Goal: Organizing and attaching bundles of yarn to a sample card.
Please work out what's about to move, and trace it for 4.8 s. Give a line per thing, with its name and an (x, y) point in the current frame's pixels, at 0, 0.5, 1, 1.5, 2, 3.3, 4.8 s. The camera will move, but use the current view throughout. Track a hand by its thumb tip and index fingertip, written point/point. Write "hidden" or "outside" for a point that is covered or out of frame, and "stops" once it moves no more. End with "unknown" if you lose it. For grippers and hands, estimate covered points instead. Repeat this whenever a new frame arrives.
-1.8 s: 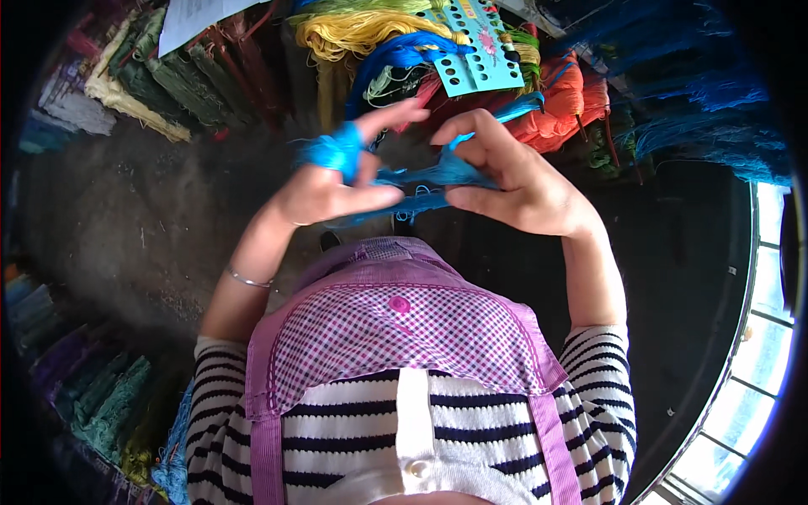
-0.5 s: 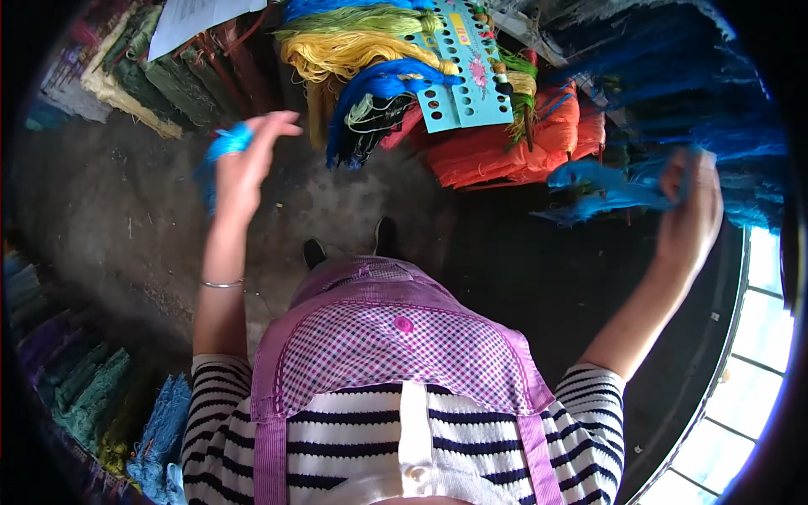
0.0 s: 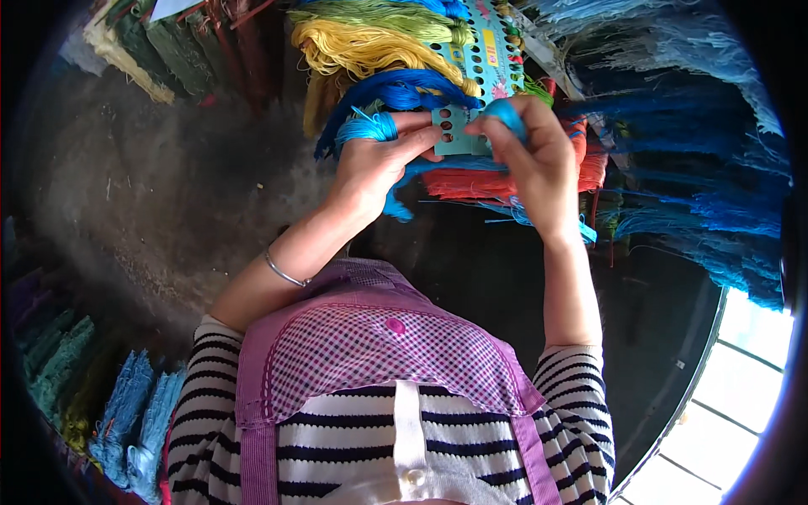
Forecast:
turquoise yarn bundle: (505, 122) (468, 125) (471, 128) (472, 126) (467, 126) (417, 124) (386, 140)
turquoise yarn bundle: (366, 129) (366, 142) (359, 139) (363, 141) (351, 137) (306, 128) (234, 176)
teal sample card with attached yarn: (480, 78) (481, 63) (479, 55) (477, 51) (475, 52) (480, 61) (495, 75)
left hand: (439, 132)/(442, 125) (440, 139)/(446, 129) (438, 131)/(445, 128) (444, 131)/(440, 123) (418, 132)/(419, 131) (383, 147)/(379, 132) (223, 151)/(255, 165)
right hand: (495, 124)/(496, 120) (464, 125)/(467, 113) (453, 140)/(465, 119) (457, 133)/(468, 115) (456, 131)/(465, 110) (484, 131)/(442, 105) (521, 123)/(489, 116)

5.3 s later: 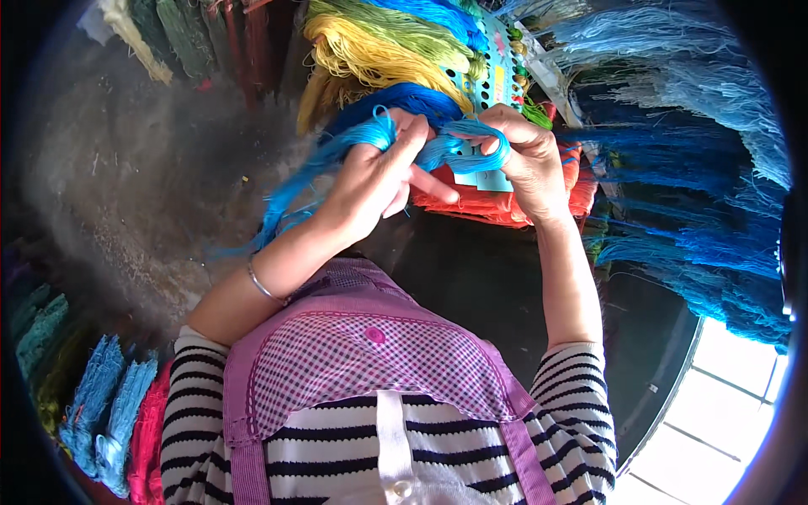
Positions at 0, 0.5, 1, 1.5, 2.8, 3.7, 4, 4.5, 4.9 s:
turquoise yarn bundle: (442, 146) (429, 139) (460, 135) (425, 152) (438, 152) (434, 164) (423, 159) (441, 149) (441, 145)
turquoise yarn bundle: (360, 136) (345, 130) (367, 130) (327, 129) (351, 113) (374, 117) (362, 159) (359, 130) (361, 123)
teal sample card with attached yarn: (495, 86) (487, 84) (488, 90) (491, 89) (493, 109) (499, 111) stops
left hand: (419, 123)/(430, 140) (447, 177)/(407, 127) (435, 136)/(428, 153) (384, 143)/(381, 163) (418, 150)/(414, 153) (430, 155)/(425, 158) (404, 142)/(407, 159) (411, 164)/(418, 157) (393, 138)/(405, 132)
right hand: (475, 149)/(468, 136) (465, 155)/(461, 142) (470, 149)/(480, 133) (446, 164)/(445, 145) (482, 169)/(454, 173) (478, 167)/(448, 174) (472, 169)/(442, 176) (470, 165)/(445, 170) (473, 161)/(448, 170)

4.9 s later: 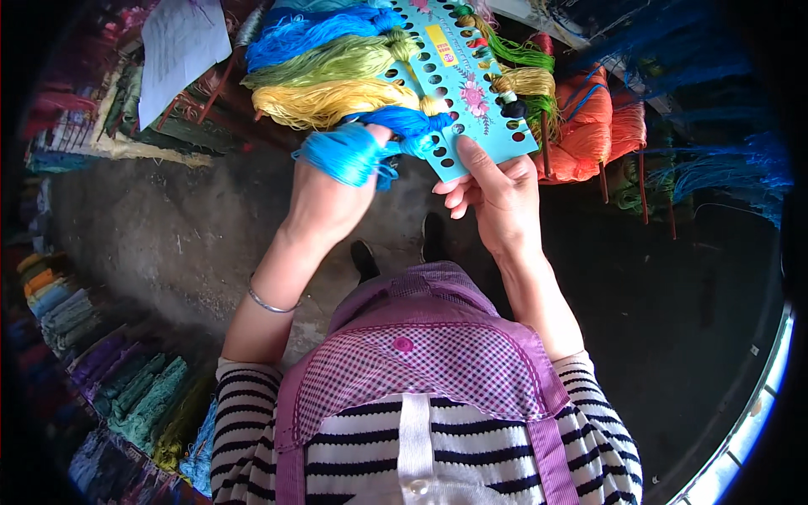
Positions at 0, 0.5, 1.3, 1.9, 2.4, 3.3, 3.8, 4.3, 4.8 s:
turquoise yarn bundle: (404, 149) (428, 157) stops
turquoise yarn bundle: (343, 155) (264, 215) (292, 236) (285, 231) (294, 231) (323, 247) stops
teal sample card with attached yarn: (460, 81) (481, 72) stops
left hand: (380, 154)/(388, 143) (205, 178)/(254, 152) (303, 206)/(319, 195) (308, 201)/(326, 185) (319, 203)/(327, 184) (266, 192)/(341, 180) (337, 212)/(348, 199) (286, 199)/(348, 165) (282, 192)/(339, 177)
right hand: (466, 140)/(448, 160) (410, 214)/(406, 229) (348, 221)/(337, 210) (347, 220)/(337, 205) (352, 207)/(344, 194) (352, 223)/(343, 217) (374, 218)/(365, 205) (378, 165)/(360, 179) (342, 217)/(330, 210)

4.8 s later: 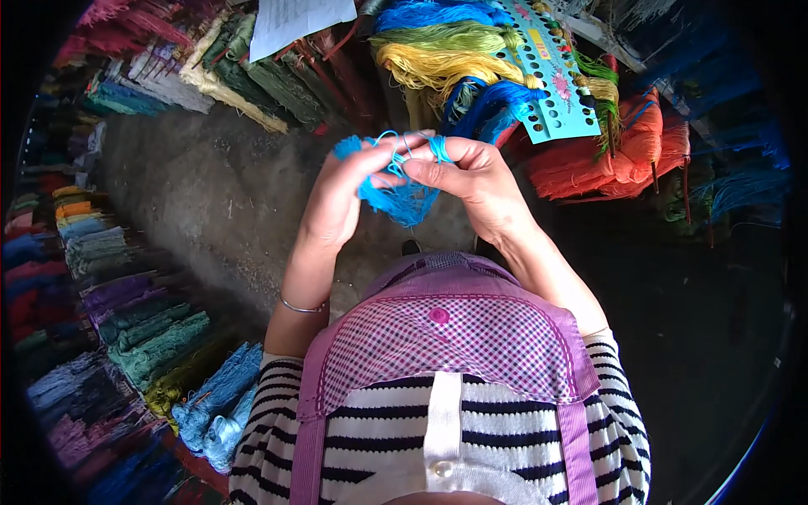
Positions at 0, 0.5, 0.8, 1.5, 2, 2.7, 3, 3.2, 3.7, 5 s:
turquoise yarn bundle: (398, 192) (396, 183) (392, 189) (393, 186) (399, 185) (387, 193) (385, 197) (403, 209) (397, 202) (402, 180)
left hand: (369, 130)/(418, 137) (393, 146)/(407, 146) (372, 128)/(396, 126) (373, 121)/(407, 120) (405, 151)/(416, 143) (361, 126)/(439, 178) (361, 133)/(432, 197) (381, 154)/(429, 188) (365, 160)/(411, 133) (396, 155)/(412, 146)
right hand: (416, 168)/(405, 163) (423, 166)/(415, 155) (438, 165)/(418, 156) (422, 167)/(414, 158) (436, 149)/(430, 146) (475, 129)/(448, 109) (440, 198)/(425, 178) (437, 147)/(441, 147) (411, 167)/(400, 180) (428, 165)/(424, 156)

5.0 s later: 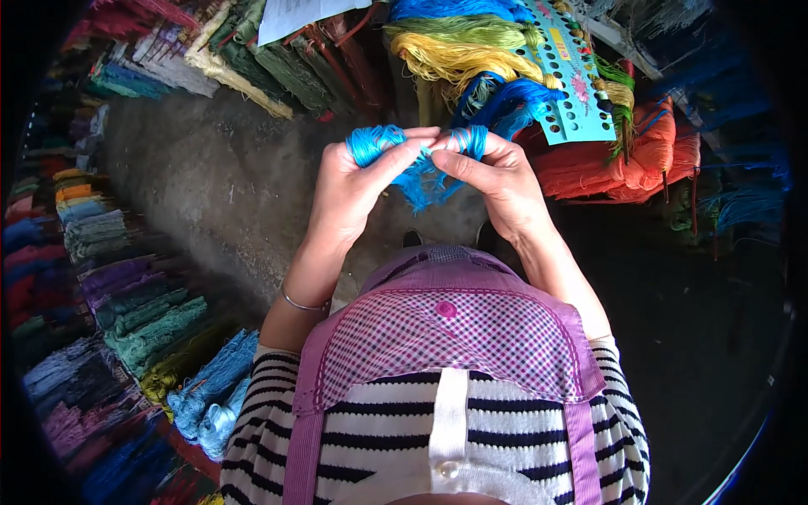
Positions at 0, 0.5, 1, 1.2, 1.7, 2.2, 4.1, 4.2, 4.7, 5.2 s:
left hand: (409, 146)/(426, 138) (388, 122)/(424, 122) (397, 129)/(428, 130) (405, 136)/(429, 132) (369, 107)/(430, 121) (385, 122)/(423, 128) (369, 109)/(442, 123) (379, 117)/(443, 128) (379, 122)/(435, 130) (410, 147)/(428, 141)
right hand: (443, 159)/(439, 150) (469, 128)/(455, 135) (441, 157)/(433, 154) (445, 146)/(436, 146) (443, 143)/(434, 146) (454, 131)/(437, 130) (421, 174)/(414, 171) (428, 173)/(421, 168) (427, 168)/(418, 169) (449, 153)/(435, 149)

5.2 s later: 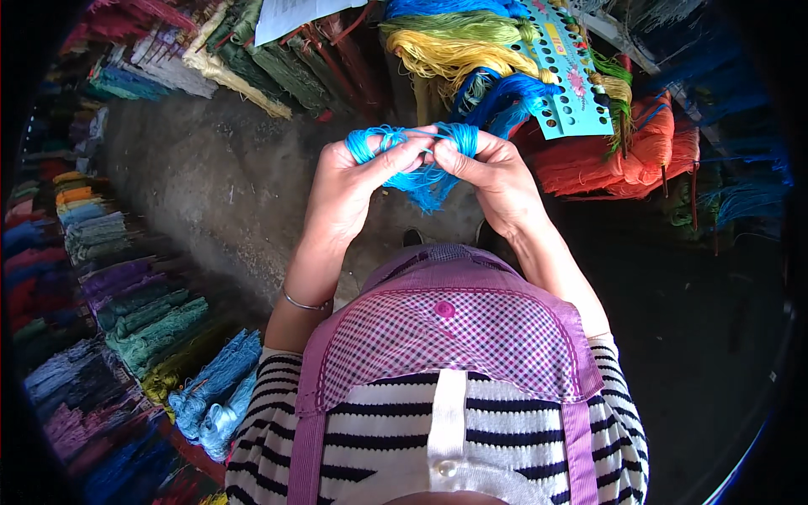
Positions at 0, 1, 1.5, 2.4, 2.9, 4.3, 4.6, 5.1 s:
turquoise yarn bundle: (417, 177) (419, 172) (420, 169) (420, 170) (413, 172) (424, 158) (425, 175) (451, 251)
left hand: (405, 145)/(423, 139) (390, 139)/(425, 132) (405, 148)/(425, 136) (415, 151)/(423, 144) (396, 133)/(423, 123) (311, 120)/(325, 122) (225, 138)/(219, 155) (162, 170)/(164, 179)
right hand: (444, 150)/(431, 146) (432, 162)/(425, 152) (443, 161)/(439, 150) (441, 156)/(439, 146) (437, 150)/(424, 144) (531, 141)/(523, 157) (641, 204)/(633, 224) (719, 265)/(718, 276)

